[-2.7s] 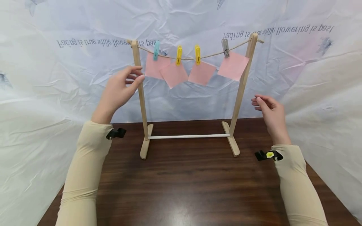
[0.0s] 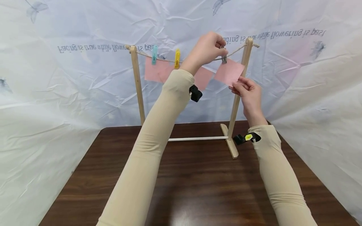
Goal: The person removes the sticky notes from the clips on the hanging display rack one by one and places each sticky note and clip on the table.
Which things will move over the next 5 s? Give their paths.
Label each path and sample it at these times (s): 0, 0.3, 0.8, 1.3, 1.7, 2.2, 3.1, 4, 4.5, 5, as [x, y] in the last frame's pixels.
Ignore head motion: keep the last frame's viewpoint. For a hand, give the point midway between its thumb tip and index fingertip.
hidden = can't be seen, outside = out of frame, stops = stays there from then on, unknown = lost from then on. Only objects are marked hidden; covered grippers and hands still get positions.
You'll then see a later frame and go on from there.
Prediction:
gray clothespin: [224, 58] [224, 57] [224, 48] [216, 44] [186, 29] [120, 32] [101, 86] [114, 128] [119, 141] [126, 146]
pink sticky note: [229, 73] [228, 72] [228, 72] [236, 71] [250, 69] [262, 76] [260, 91] [256, 114] [252, 125] [243, 133]
left hand: [230, 46] [230, 45] [229, 37] [220, 30] [187, 13] [115, 21] [97, 77] [111, 121] [118, 135] [126, 141]
right hand: [236, 79] [235, 79] [236, 79] [243, 78] [258, 76] [270, 82] [268, 97] [266, 119] [261, 129] [253, 135]

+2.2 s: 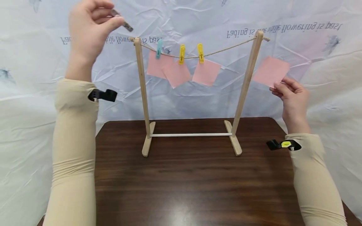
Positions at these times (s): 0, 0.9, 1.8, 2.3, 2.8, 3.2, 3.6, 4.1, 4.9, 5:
gray clothespin: [124, 24] [105, 80] [118, 122] [123, 135] [130, 140] [134, 143] stops
pink sticky note: [271, 72] [268, 87] [262, 111] [257, 122] [248, 130] [245, 134] [244, 136] [246, 138] stops
left hand: [120, 11] [101, 71] [115, 116] [122, 129] [129, 136] [134, 138] [136, 139] stops
right hand: [280, 79] [277, 94] [273, 117] [267, 127] [259, 133] [256, 136] [255, 138] [258, 140] [257, 143] [257, 143]

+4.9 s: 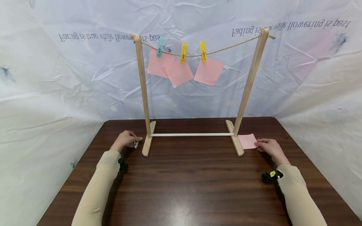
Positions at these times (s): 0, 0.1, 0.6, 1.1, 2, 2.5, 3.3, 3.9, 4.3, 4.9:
left hand: [139, 140] [139, 140] [138, 140] [138, 140] [139, 129] [145, 117] [163, 92] [180, 69] [192, 50] [206, 28]
right hand: [259, 144] [259, 144] [259, 144] [259, 143] [256, 135] [251, 126] [237, 107] [226, 95] [221, 91] [219, 83]

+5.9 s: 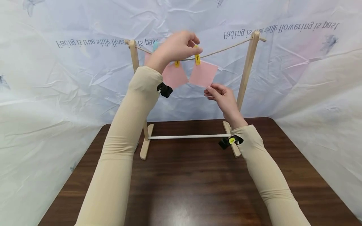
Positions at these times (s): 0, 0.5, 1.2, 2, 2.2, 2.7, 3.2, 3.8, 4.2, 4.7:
yellow clothespin: [197, 55] [197, 56] [198, 57] [197, 55] [197, 53] [196, 42] [194, 38] [174, 39] [156, 41] [120, 56]
pink sticky note: [203, 75] [204, 75] [204, 75] [203, 75] [202, 75] [201, 74] [202, 76] [214, 83] [225, 87] [239, 95]
left hand: [203, 45] [202, 48] [202, 46] [202, 46] [203, 43] [201, 31] [199, 26] [176, 27] [156, 29] [119, 45]
right hand: [208, 86] [208, 87] [208, 87] [207, 87] [206, 87] [205, 87] [206, 89] [219, 95] [229, 100] [243, 107]

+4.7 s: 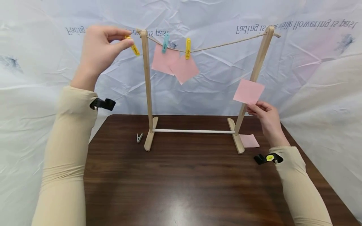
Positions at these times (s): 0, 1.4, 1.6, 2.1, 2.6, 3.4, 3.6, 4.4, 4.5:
yellow clothespin: [133, 46] [106, 80] [108, 88] [111, 105] [117, 119] [123, 133] [124, 134] [128, 138] [129, 138]
pink sticky note: [249, 92] [275, 100] [278, 102] [280, 110] [277, 116] [272, 125] [271, 127] [266, 136] [266, 137]
left hand: [132, 35] [105, 74] [108, 82] [111, 97] [117, 112] [125, 127] [125, 129] [130, 134] [130, 134]
right hand: [252, 104] [278, 112] [281, 114] [283, 121] [283, 125] [279, 134] [277, 136] [276, 145] [276, 146]

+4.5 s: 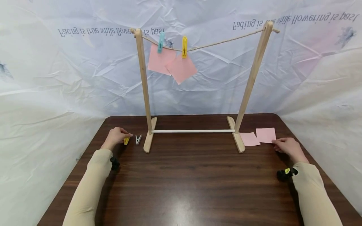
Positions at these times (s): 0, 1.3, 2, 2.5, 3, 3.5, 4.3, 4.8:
yellow clothespin: [127, 140] [130, 140] [131, 140] [129, 132] stops
left hand: [129, 135] [131, 135] [130, 135] [123, 126] [130, 120] [147, 120] [155, 86] [162, 67]
right hand: [276, 143] [276, 146] [278, 144] [279, 140] [267, 127] [251, 113] [215, 83] [201, 75]

